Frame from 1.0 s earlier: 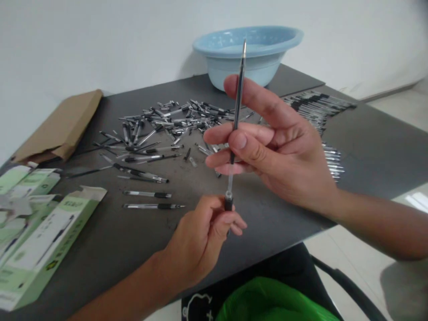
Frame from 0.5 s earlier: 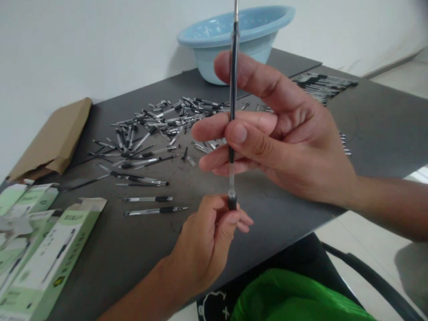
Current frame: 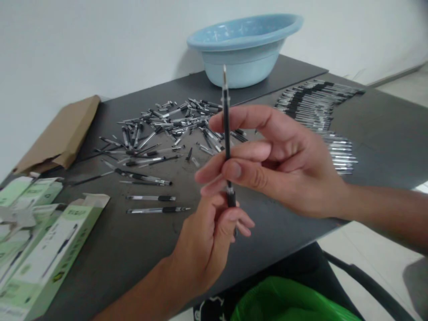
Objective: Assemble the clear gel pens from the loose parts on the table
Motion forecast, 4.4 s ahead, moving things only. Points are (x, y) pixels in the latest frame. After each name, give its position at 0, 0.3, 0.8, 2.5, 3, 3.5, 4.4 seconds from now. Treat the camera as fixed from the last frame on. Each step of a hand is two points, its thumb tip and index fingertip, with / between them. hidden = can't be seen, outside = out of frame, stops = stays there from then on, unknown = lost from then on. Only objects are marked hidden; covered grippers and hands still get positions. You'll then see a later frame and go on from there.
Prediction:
black ink refill: (227, 134) (231, 179) hidden hidden hidden hidden hidden
left hand: (234, 209)/(239, 211) (233, 212)/(239, 211) (240, 220)/(244, 217) unknown
right hand: (232, 168)/(210, 121) (232, 173)/(197, 140) (238, 121)/(255, 151) (181, 132)/(181, 135) (181, 132)/(181, 134) (173, 133)/(175, 133) (254, 182)/(236, 171)

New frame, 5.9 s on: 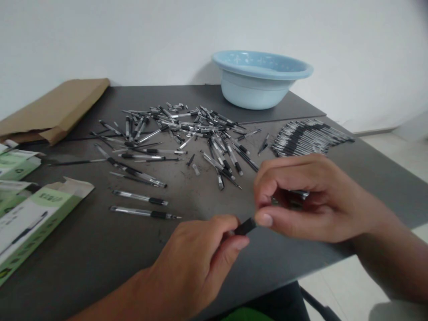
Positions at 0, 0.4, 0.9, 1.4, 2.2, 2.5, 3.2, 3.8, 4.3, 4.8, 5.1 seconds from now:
clear pen barrel with black grip: (239, 231) (232, 224) (232, 224) (236, 226) (230, 216) (228, 213) (227, 212) (235, 223) (236, 227) (179, 207) (165, 198)
silver pen tip cone: hidden (241, 208) (241, 207) (244, 208) (236, 196) (231, 194) (233, 198) (250, 207) (255, 213) (180, 181) (155, 169)
clear pen cap: (196, 169) (196, 169) (196, 169) (196, 169) (196, 169) (196, 169) (196, 169) (196, 169) (203, 166) (213, 162) (223, 192)
left hand: (238, 238)/(239, 235) (233, 238)/(236, 243) (235, 236)/(241, 239) (238, 240)/(245, 240) (232, 230)/(243, 238) (230, 222)/(238, 239) (230, 219)/(237, 240) (237, 243)/(242, 241) (238, 252)/(242, 235) (194, 210)/(194, 229) (209, 193)/(182, 211)
right hand: (256, 226)/(266, 218) (241, 218)/(222, 207) (233, 238)/(221, 205) (235, 246)/(224, 218) (233, 209)/(209, 207) (229, 205)/(210, 198) (231, 210)/(213, 203) (229, 173)/(226, 163) (188, 175)/(195, 169) (198, 167)/(205, 169) (216, 202)/(214, 193)

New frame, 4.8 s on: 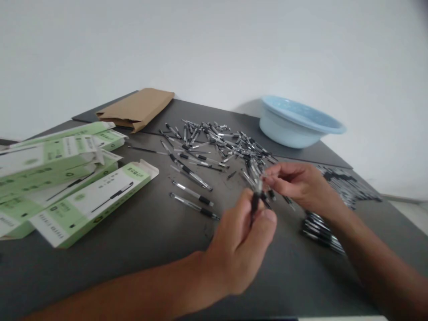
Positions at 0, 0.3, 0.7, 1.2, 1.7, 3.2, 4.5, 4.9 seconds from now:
clear pen barrel with black grip: (255, 205) (244, 195) (249, 199) (259, 210) (249, 206) (244, 197) (239, 196) (240, 197)
silver pen tip cone: (258, 186) (241, 173) (247, 176) (267, 192) (251, 185) (239, 175) (234, 176) (235, 175)
clear pen cap: (267, 180) (286, 205) (291, 209) (297, 225) (292, 215) (289, 211) stops
black pen cap clip: (231, 176) (230, 176) (229, 176) (227, 176) (277, 179) (295, 213) (288, 207) (288, 206)
left hand: (272, 210)/(265, 225) (281, 201)/(254, 209) (291, 209)/(259, 217) (298, 227)/(264, 231) (289, 218)/(258, 225) (281, 216)/(252, 221) (277, 216)/(248, 220) (283, 216)/(246, 221)
right hand: (258, 180)/(257, 183) (282, 210)/(280, 203) (294, 204)/(280, 183) (230, 180)/(224, 178) (276, 187)/(274, 177) (295, 229)/(305, 217) (295, 215)/(296, 203) (294, 217)/(298, 202)

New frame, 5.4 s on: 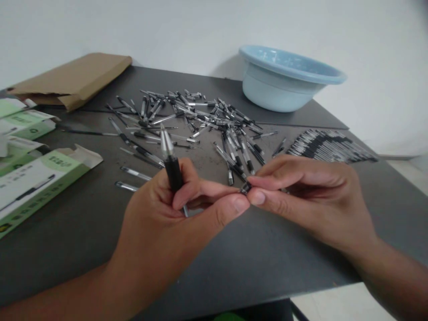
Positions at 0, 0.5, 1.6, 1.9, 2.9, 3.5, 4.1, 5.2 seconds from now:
clear pen barrel with black grip: (176, 178) (178, 168) (186, 172) (192, 171) (231, 223) (230, 220) (234, 211) (236, 208)
silver pen tip cone: (166, 142) (173, 129) (188, 139) (194, 139) (247, 208) (244, 207) hidden hidden
clear pen cap: (244, 191) (240, 191) (246, 201) (252, 209) (287, 172) (277, 181) (260, 189) (251, 189)
black pen cap clip: (247, 187) (240, 200) (245, 213) (250, 224) (284, 183) (277, 193) (269, 180) (257, 181)
left hand: (234, 200)/(184, 216) (240, 198)/(181, 204) (248, 210)/(187, 202) (258, 220)/(194, 201) (230, 219)/(216, 275) (226, 225)/(216, 279) (241, 219)/(230, 250) (237, 214)/(237, 244)
right hand: (247, 204)/(251, 189) (243, 205)/(240, 197) (249, 219)/(249, 202) (255, 226)/(241, 196) (274, 175)/(288, 167) (268, 180)/(282, 179) (256, 186)/(262, 184) (244, 236)/(232, 197)

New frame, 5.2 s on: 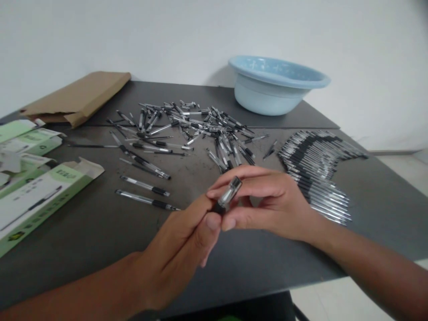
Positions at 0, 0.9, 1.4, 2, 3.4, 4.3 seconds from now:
clear pen barrel with black grip: (218, 210) (338, 242) (303, 225) (306, 216) (299, 199) hidden
clear pen cap: (230, 192) (307, 230) (282, 218) (281, 209) hidden hidden
left hand: (217, 214)/(221, 242) (216, 213)/(231, 217) (230, 223)/(234, 221) (234, 224)/(233, 223) (241, 234)/(235, 225) (243, 249)/(219, 262)
right hand: (223, 233)/(208, 200) (329, 252)/(311, 235) (308, 235)/(293, 221) (314, 227)/(307, 220) (313, 208)/(308, 204) (268, 185)/(266, 182)

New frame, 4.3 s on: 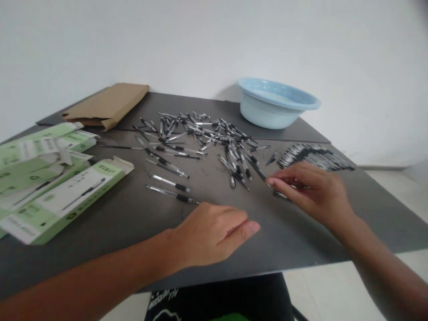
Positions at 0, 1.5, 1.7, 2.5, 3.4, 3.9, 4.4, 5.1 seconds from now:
clear pen barrel with black grip: hidden (228, 181) (234, 189) (215, 154) (236, 178) (240, 190) (240, 198) (241, 197)
black ink refill: hidden hidden hidden hidden (262, 139) (315, 144) (350, 140) (337, 140)
left hand: (255, 228)/(235, 240) (213, 164)/(212, 164) (236, 188)/(234, 199) (218, 162)/(217, 171) (231, 189)/(234, 190) (233, 197)/(240, 199) (236, 201)/(242, 204) (235, 202)/(241, 205)
right hand: (272, 183)/(271, 181) (242, 188)/(240, 187) (242, 200)/(239, 197) (237, 174)/(237, 173) (261, 144)/(254, 135) (299, 151)/(285, 134) (352, 131)/(326, 158) (324, 140)/(297, 165)

